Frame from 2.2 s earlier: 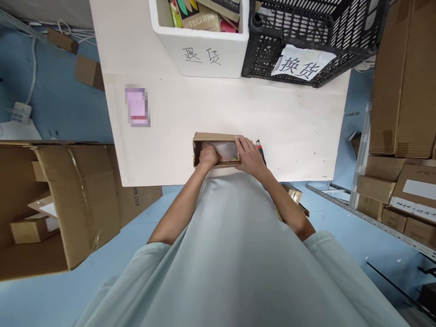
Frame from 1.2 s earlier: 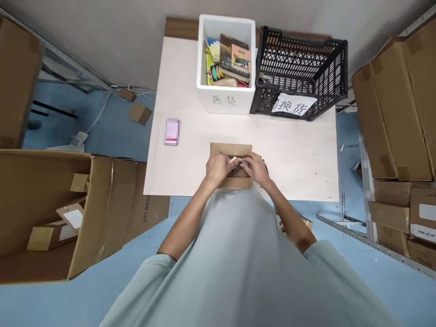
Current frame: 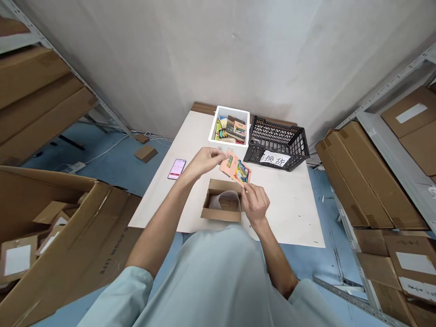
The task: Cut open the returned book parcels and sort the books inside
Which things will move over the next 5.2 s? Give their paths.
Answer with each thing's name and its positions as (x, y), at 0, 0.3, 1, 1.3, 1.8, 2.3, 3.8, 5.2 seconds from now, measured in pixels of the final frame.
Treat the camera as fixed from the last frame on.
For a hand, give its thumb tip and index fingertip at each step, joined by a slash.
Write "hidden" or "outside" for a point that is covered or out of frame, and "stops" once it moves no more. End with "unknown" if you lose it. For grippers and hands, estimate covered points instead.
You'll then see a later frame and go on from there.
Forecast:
small orange book: (235, 169) (238, 170) (233, 166) (234, 168) (232, 174) (233, 183) (224, 215) (240, 132)
left hand: (230, 155)/(226, 162) (233, 169)/(231, 169) (234, 172)/(228, 174) (231, 175)/(223, 167) (226, 179)/(221, 174) (218, 175)/(216, 177) (220, 206)/(218, 207) (211, 203)/(208, 200)
right hand: (243, 188)/(240, 185) (249, 182)/(248, 185) (231, 188)/(229, 184) (242, 185)/(239, 185) (242, 183)/(242, 182) (246, 178)/(242, 175) (232, 211)/(229, 209) (236, 205)/(239, 202)

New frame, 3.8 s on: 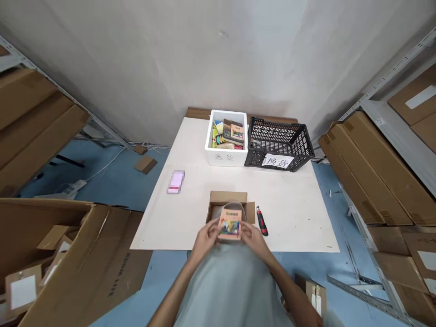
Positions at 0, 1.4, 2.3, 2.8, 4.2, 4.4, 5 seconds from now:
open cardboard box with white padding: (229, 205) (227, 213) (269, 252) outside hidden hidden hidden
small orange book: (230, 224) (239, 135) stops
left hand: (224, 225)/(223, 222) (215, 216)/(212, 213) (255, 243)/(255, 228) (333, 310)/(331, 291) (287, 254)/(281, 249) (281, 249)/(278, 245) (268, 234)/(266, 231)
right hand: (238, 228)/(235, 223) (241, 216)/(244, 211) (285, 282)/(291, 271) unknown

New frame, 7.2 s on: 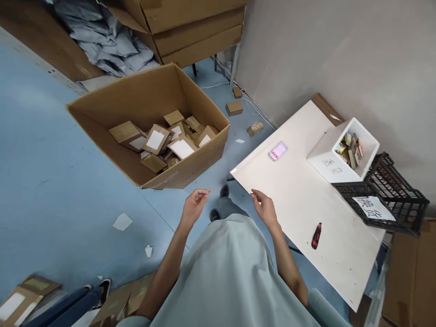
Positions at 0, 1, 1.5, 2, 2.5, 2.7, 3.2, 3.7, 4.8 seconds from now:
cardboard parcel with shiny taped label: (183, 148) (182, 147) (163, 123) (236, 127) (289, 181) (289, 183) (301, 193) stops
cardboard parcel with white label: (157, 139) (157, 139) (157, 139) (157, 139) (157, 139) (157, 139) (157, 139) (157, 139) (157, 109)
left hand: (211, 194)/(208, 195) (171, 141)/(170, 148) (156, 127)/(158, 134) (224, 130)/(216, 121) (279, 187)/(275, 181) (278, 195)/(275, 190) (236, 163)/(235, 162) (164, 145)/(164, 147) (164, 126)/(138, 107)
right hand: (253, 194)/(249, 191) (182, 142)/(183, 140) (176, 124)/(177, 121) (245, 129)/(247, 127) (292, 189)/(287, 182) (290, 198)/(285, 190) (253, 160)/(249, 156) (193, 137)/(189, 135) (167, 128)/(169, 121)

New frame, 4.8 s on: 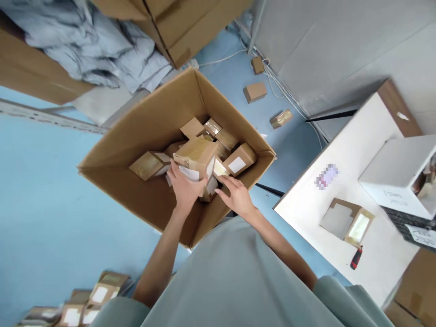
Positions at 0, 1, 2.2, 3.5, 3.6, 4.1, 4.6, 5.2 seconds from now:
cardboard parcel with white label: (196, 160) (345, 217) (358, 233) stops
brown taped cardboard parcel: (240, 160) (240, 160) (240, 160) (217, 155) (219, 157) (322, 198) (337, 227) (350, 222)
left hand: (205, 176)/(170, 159) (342, 228)/(341, 208) (232, 182)/(228, 177) (214, 158)/(207, 147) (215, 159)/(207, 143) (319, 222)/(333, 208) (336, 247)/(339, 243) (338, 239)/(343, 218)
right hand: (216, 190)/(215, 177) (344, 226)/(351, 219) (258, 188)/(255, 179) unknown

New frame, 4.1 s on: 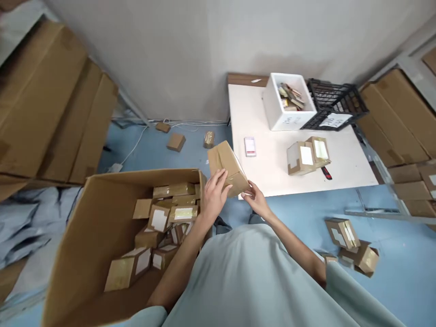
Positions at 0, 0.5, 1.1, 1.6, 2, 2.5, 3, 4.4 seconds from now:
cardboard parcel with shiny taped label: (319, 151) (319, 151) (319, 151) (344, 136) (357, 128) (355, 126) (370, 131) (309, 158)
cardboard parcel with white label: (301, 158) (301, 158) (301, 158) (313, 150) (322, 139) (330, 132) stops
brown taped cardboard parcel: (228, 169) (284, 168) (290, 156) (300, 147) (310, 138) (315, 134) stops
left hand: (230, 185)/(230, 170) (290, 181)/(292, 176) (293, 174)/(284, 159) (299, 165)/(295, 149) (308, 154)/(306, 139) (332, 142)/(325, 129) (348, 134)/(345, 131) (281, 170)/(279, 169)
right hand: (240, 194)/(244, 180) (284, 188)/(284, 182) (314, 165)/(317, 165) (316, 161)/(323, 153) (329, 153)/(331, 146) (330, 148)/(332, 143) (351, 151)/(340, 155) (313, 168)/(307, 169)

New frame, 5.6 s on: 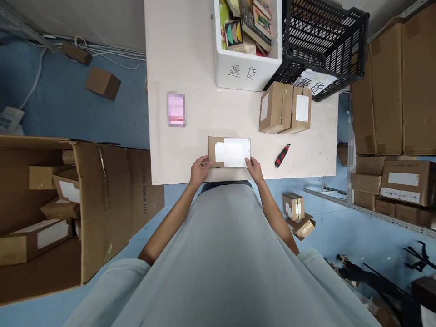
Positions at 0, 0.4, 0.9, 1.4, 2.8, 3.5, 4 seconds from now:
cardboard parcel with shiny taped label: (229, 152) (230, 152) (230, 153) (229, 156) (234, 162) (215, 160) (234, 159)
left hand: (212, 162)/(210, 157) (214, 162)/(212, 157) (216, 161)/(213, 156) (213, 160)/(207, 153) (220, 165)/(219, 163) (193, 162)/(192, 163) (216, 168)/(212, 165)
right hand: (246, 157)/(243, 159) (246, 157)/(244, 160) (247, 157)/(246, 160) (248, 160)/(249, 158) (251, 167)/(251, 167) (225, 165)/(227, 161) (252, 166)/(251, 170)

